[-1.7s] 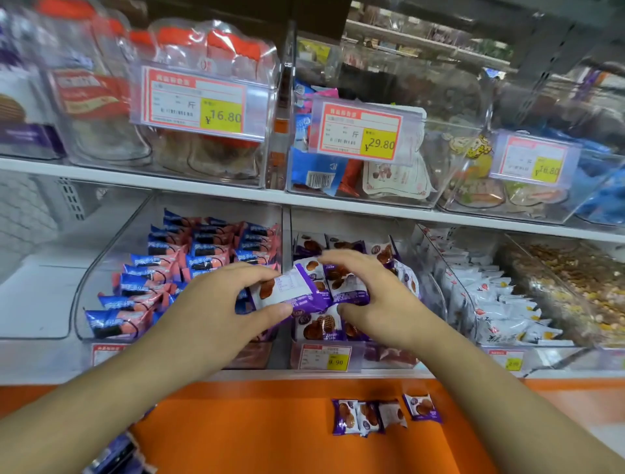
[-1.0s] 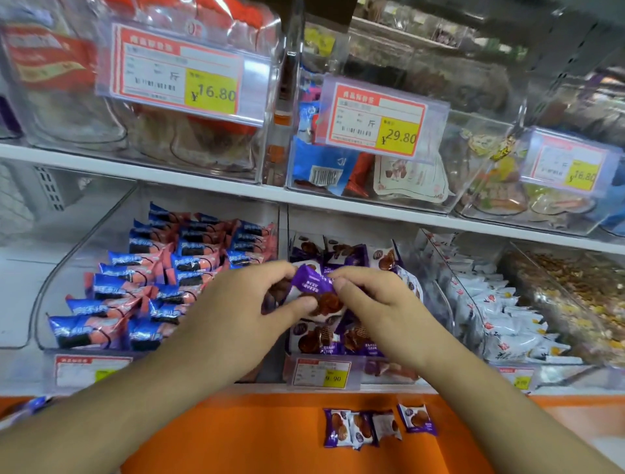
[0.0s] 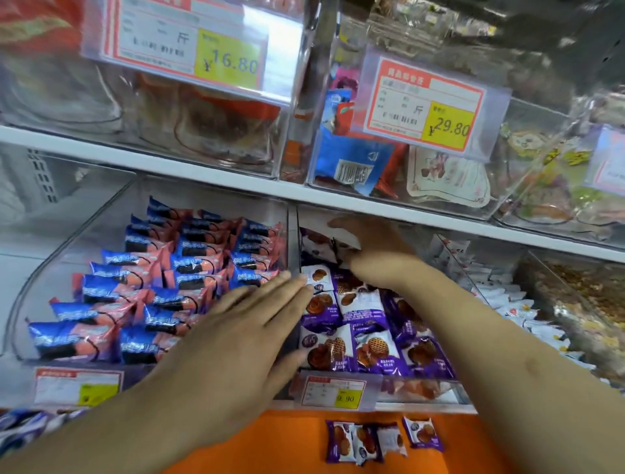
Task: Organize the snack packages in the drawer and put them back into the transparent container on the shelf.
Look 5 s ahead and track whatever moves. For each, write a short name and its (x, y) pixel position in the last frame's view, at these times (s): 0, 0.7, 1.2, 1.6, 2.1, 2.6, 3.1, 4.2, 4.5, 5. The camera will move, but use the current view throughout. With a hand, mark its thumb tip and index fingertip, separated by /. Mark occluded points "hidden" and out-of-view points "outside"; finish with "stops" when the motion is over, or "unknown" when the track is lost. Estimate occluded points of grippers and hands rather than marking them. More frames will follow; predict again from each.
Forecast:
purple and white snack packet: (348, 265) (355, 255) (359, 256) (362, 256) (352, 249) stops
purple and white snack packet: (430, 294) (430, 294) (430, 294) (429, 294) (428, 294) (426, 294) (438, 310) (393, 275) (382, 254) (390, 255)
left hand: (292, 349)/(287, 302) (311, 352)/(312, 278) (309, 352)/(311, 279) (308, 353)/(310, 283) (301, 350)/(304, 287) (304, 353)/(304, 287) (304, 356)/(305, 287) (300, 354)/(301, 290) (297, 352)/(297, 290) (303, 360)/(305, 286)
right hand: (339, 250)/(328, 225) (356, 245)/(355, 243) (320, 286)/(316, 263) (374, 264)/(358, 246) (359, 249)/(358, 242) (420, 314)/(404, 267) (415, 284)/(432, 276) (403, 288)/(391, 270) (399, 261)/(382, 253) (411, 329)/(416, 292)

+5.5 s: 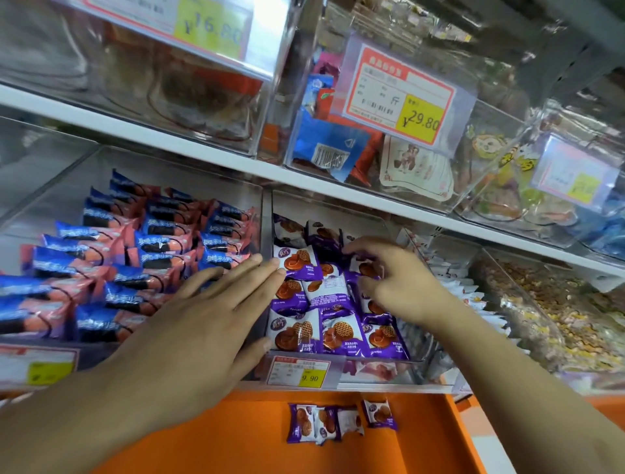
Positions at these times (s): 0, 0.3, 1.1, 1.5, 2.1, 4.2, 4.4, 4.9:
purple and white snack packet: (329, 294) (336, 283) (346, 259) (340, 261) (332, 263) stops
bunch of purple snack packets: hidden hidden hidden hidden outside (467, 428) (440, 333) (423, 318)
left hand: (270, 339)/(277, 268) (273, 338)/(280, 264) (274, 338)/(281, 263) (276, 339)/(282, 261) (290, 456)/(300, 408) (374, 429)/(395, 363) (376, 321)/(384, 264) (361, 313)/(353, 243)
right hand: (362, 281)/(344, 251) (352, 279)/(337, 270) (355, 264)/(349, 241) (304, 276)/(293, 244) (397, 450)/(376, 426) (425, 362)/(440, 353) (390, 304)/(401, 314) (403, 299)/(400, 302)

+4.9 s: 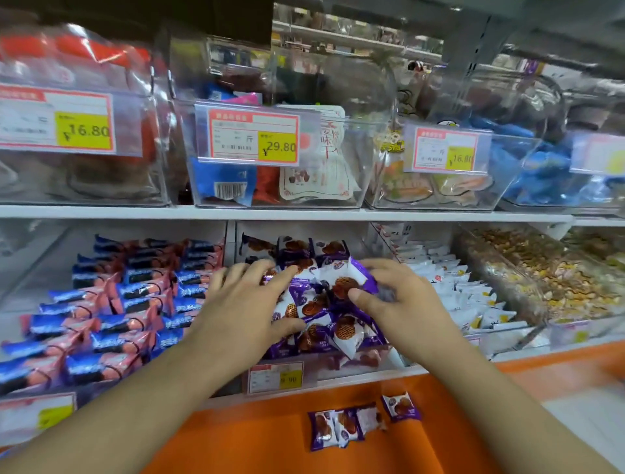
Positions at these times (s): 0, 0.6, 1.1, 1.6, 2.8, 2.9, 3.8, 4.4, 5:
bunch of purple snack packets: (324, 305) (374, 306) (341, 312) (341, 314) (381, 310) (380, 318) (331, 309) (266, 313) (265, 320)
left hand: (312, 312)/(298, 251) (360, 312)/(349, 247) (302, 302)/(322, 274) (328, 288)/(334, 272) (352, 314)/(362, 286) (349, 330)/(372, 274) (291, 310)/(292, 269) (259, 350)/(265, 293) (256, 359)/(264, 311)
right hand: (352, 291)/(351, 294) (363, 274)/(364, 276) (352, 305)/(352, 278) (377, 309)/(354, 287) (369, 308)/(375, 285) (367, 324)/(359, 302) (352, 322)/(341, 278) (322, 292)/(312, 280) (300, 327)/(304, 282)

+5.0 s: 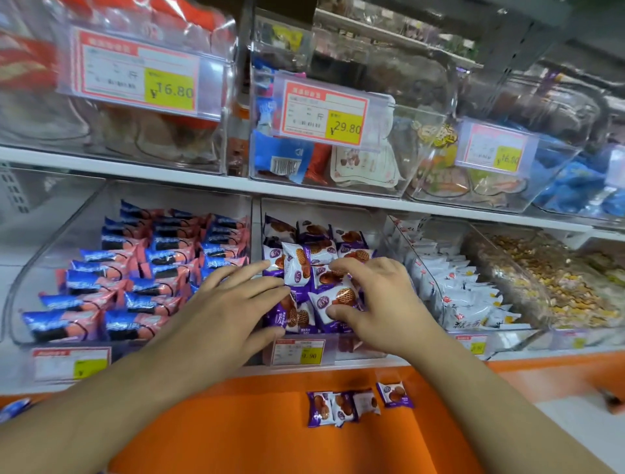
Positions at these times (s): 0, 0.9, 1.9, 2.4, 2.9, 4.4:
left hand: (287, 332)/(293, 288) (305, 330)/(309, 293) (295, 337)/(297, 316) (296, 328)/(299, 311) (331, 268)/(317, 244) (362, 260)/(334, 224)
right hand: (326, 307)/(331, 265) (315, 310)/(298, 293) (297, 269)/(306, 271) (319, 262)/(310, 244) (337, 268)/(343, 249) (394, 256)/(392, 236)

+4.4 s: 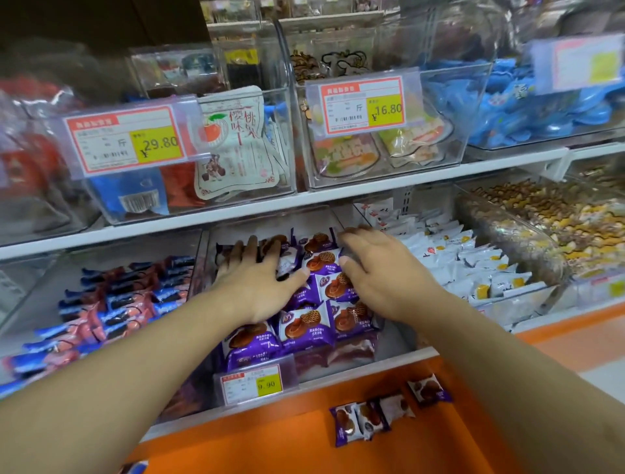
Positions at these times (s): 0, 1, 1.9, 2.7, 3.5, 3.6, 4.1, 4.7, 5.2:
pair of purple cookie packets: (357, 421) (366, 416) (280, 451) (266, 295) hidden hidden hidden hidden hidden
pair of purple and white packets: (413, 399) (407, 407) (363, 384) (304, 272) hidden hidden hidden hidden hidden
purple and white snack packet: hidden hidden hidden hidden (122, 310) (185, 273) (200, 248) (195, 259) (195, 259)
left hand: (310, 267)/(282, 235) (374, 445)/(380, 414) outside/(296, 415) (263, 334)/(262, 277) (192, 304)/(194, 276) (193, 331)/(199, 274) (199, 351)/(210, 297) (196, 352)/(213, 302) (185, 359)/(214, 305)
right hand: (343, 253)/(342, 230) (411, 433)/(392, 403) (368, 422)/(337, 365) (297, 280)/(299, 257) (230, 315)/(228, 274) (245, 280)/(247, 247) (222, 253)/(232, 228) (248, 248)/(249, 226) (281, 258)/(266, 248)

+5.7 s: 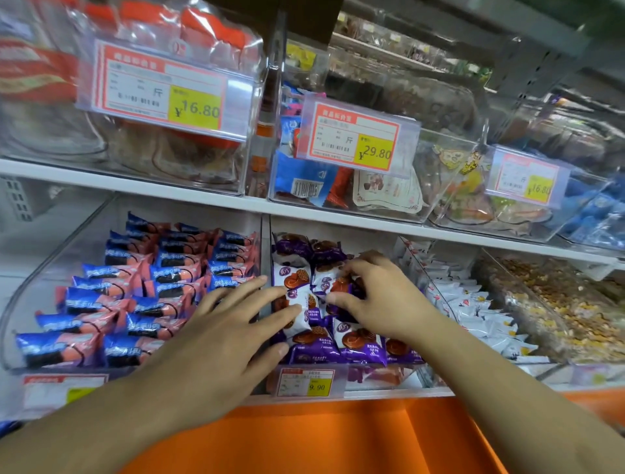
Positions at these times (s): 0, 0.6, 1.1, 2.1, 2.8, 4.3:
purple and white snack packet: (342, 288) (335, 240) (329, 245) stops
purple and white snack packet: (298, 309) (298, 309) (298, 309) (298, 309) (298, 309) (295, 286)
left hand: (291, 340)/(307, 292) (290, 340)/(307, 296) (287, 345)/(305, 301) (291, 343)/(307, 305) (290, 345)/(307, 307) (296, 279)/(284, 274)
right hand: (326, 294)/(340, 275) (339, 246)/(340, 230) (372, 269)/(363, 250) (357, 254)/(367, 257) (381, 248)/(376, 240) (295, 317)/(302, 278)

